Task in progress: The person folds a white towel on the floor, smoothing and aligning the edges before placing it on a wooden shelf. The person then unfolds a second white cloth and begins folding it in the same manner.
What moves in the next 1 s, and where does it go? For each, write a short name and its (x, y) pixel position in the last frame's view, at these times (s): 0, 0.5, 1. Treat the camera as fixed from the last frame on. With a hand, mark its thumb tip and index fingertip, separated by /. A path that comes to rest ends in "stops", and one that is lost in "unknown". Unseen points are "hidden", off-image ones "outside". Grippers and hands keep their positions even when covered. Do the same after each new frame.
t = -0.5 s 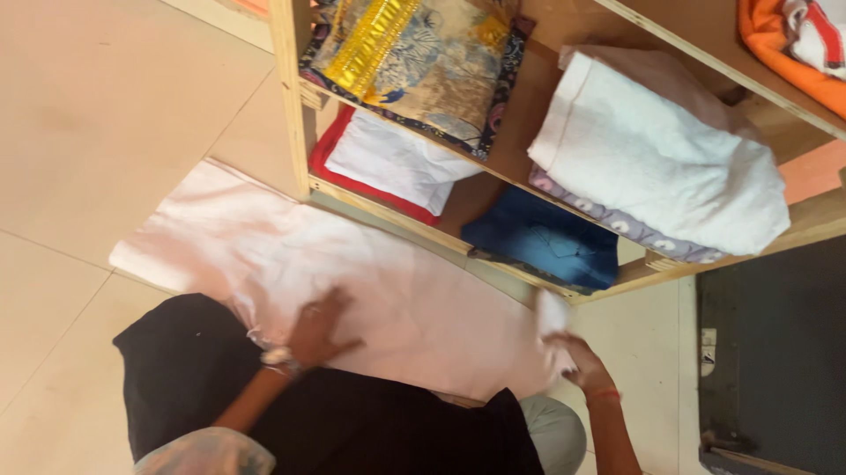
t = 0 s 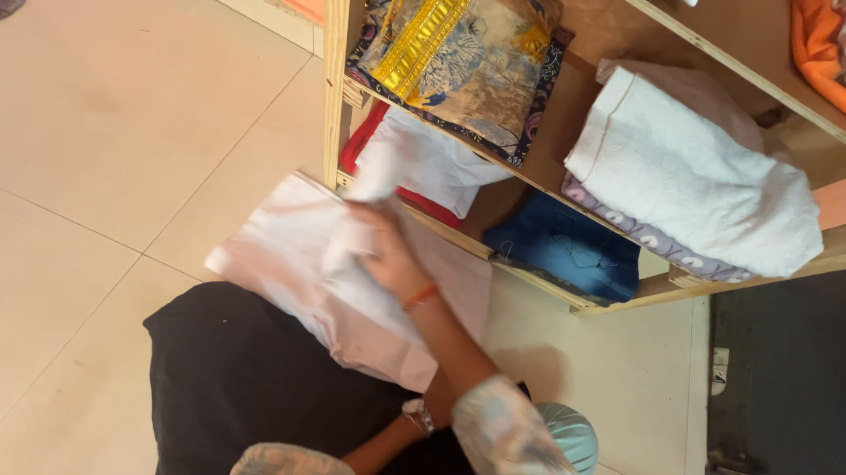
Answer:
pale pinkish-white towel: (350, 284) (331, 264) (303, 255)
left hand: (475, 432)/(479, 375) (347, 284)/(351, 277) (267, 280)/(246, 282)
right hand: (358, 246)/(349, 207) (432, 255)/(431, 247) (336, 277)/(349, 269)

